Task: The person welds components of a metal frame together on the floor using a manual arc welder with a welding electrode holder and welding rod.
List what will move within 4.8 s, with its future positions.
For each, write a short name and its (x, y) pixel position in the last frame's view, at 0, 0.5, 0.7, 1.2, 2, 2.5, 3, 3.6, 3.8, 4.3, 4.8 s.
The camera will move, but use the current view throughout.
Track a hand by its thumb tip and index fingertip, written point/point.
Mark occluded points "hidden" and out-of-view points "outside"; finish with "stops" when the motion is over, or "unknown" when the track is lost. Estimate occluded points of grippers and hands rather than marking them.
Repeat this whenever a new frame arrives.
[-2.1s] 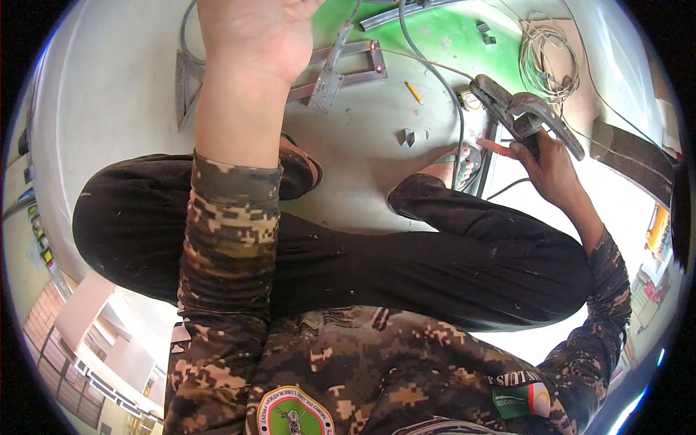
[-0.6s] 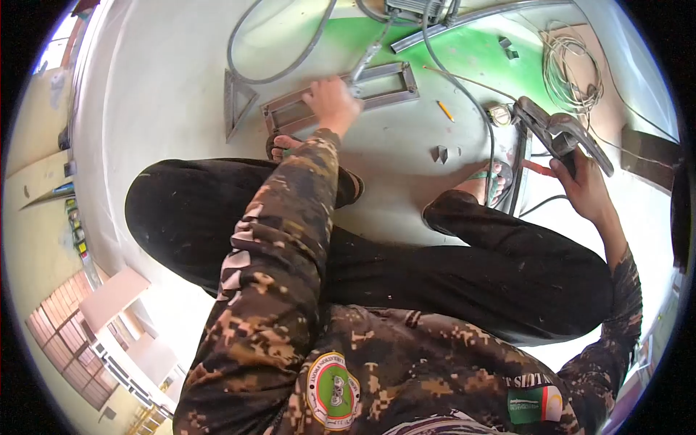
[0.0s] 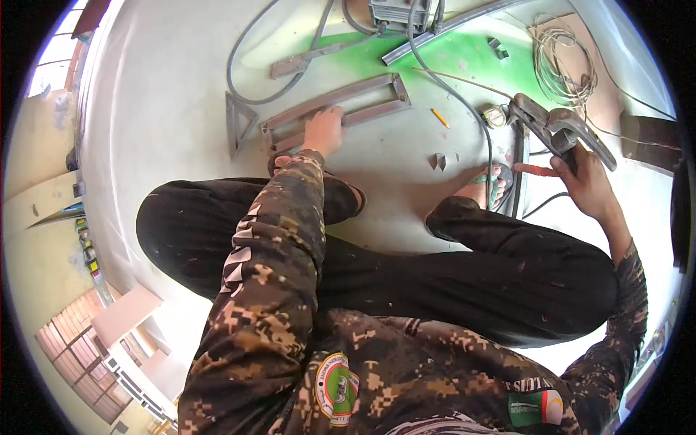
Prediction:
rectangular metal frame: (336, 114) (320, 69) (302, 69) (320, 103) (312, 123) (326, 127) (318, 119) (316, 104) stops
electrode holder with welding rod: (557, 133) (570, 128) (571, 124) (558, 113) (528, 75) (534, 76) (514, 68) (453, 35) (442, 31) (431, 43) (427, 44)
left hand: (342, 129)/(338, 115) (300, 72)/(288, 75) (283, 52)/(286, 63) (306, 83)/(323, 91) (328, 98)/(332, 108) (328, 99)/(325, 110) (325, 97)/(332, 107) (331, 105)/(331, 118) stops
right hand: (558, 158)/(564, 146) (566, 157)/(570, 145) (568, 154)/(571, 137) (554, 145)/(556, 136) (525, 115)/(534, 108) (533, 114)/(539, 104) (515, 109)/(525, 100) (459, 65)/(463, 65) (448, 61)/(455, 57) (435, 71)/(449, 66) (432, 71)/(444, 64)

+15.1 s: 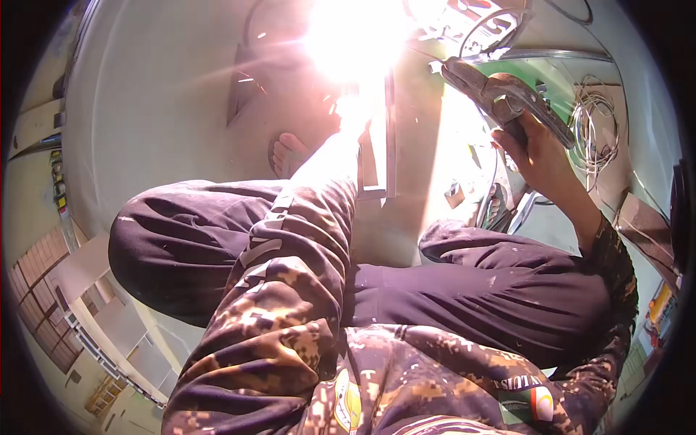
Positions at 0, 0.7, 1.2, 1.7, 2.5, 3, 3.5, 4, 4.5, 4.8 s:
electrode holder with welding rod: (502, 100) (502, 98) (504, 96) (501, 97) (497, 96) (505, 94) (512, 101) (515, 105) stops

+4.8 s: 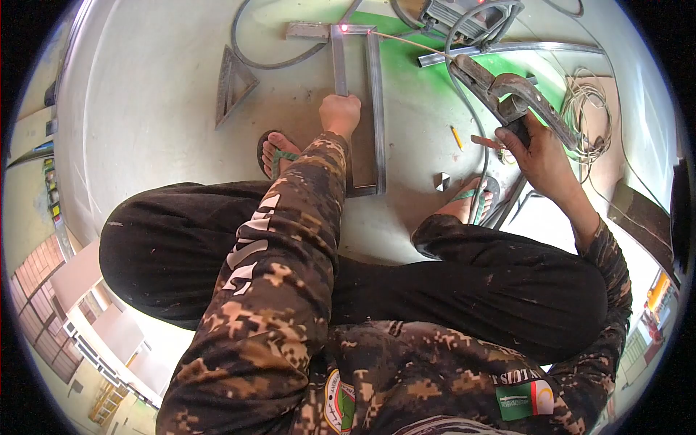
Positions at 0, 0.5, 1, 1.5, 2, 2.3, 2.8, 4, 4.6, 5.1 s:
electrode holder with welding rod: (508, 100) (508, 100) (508, 100) (508, 100) (510, 97) (510, 98) (510, 98) (511, 97) (509, 98) (519, 89)

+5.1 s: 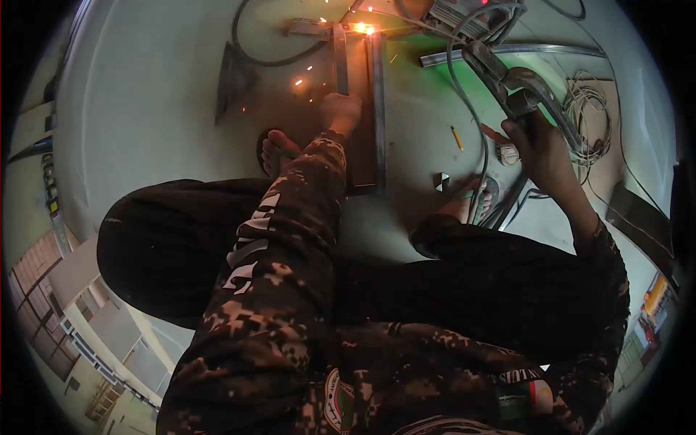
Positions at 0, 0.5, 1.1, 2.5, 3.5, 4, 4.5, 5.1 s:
rectangular metal frame: (360, 109) (359, 108) (359, 108) (365, 109) (343, 89) (344, 100) stops
electrode holder with welding rod: (517, 92) (512, 98) (519, 101) (636, 164) (612, 142) (568, 108) (501, 73) (457, 61)
left hand: (353, 91)/(346, 104) (352, 92)/(346, 103) (352, 94)/(346, 103) (382, 117)/(386, 117) (333, 73)/(318, 79) (332, 83)/(328, 90) (336, 79)/(337, 93) (332, 84)/(332, 95)
right hand: (507, 127)/(516, 115) (506, 128)/(515, 117) (513, 131)/(522, 120) (617, 188)/(611, 173) (594, 172)/(591, 162) (554, 145)/(554, 145) (490, 110)/(505, 113) (453, 96)/(468, 87)

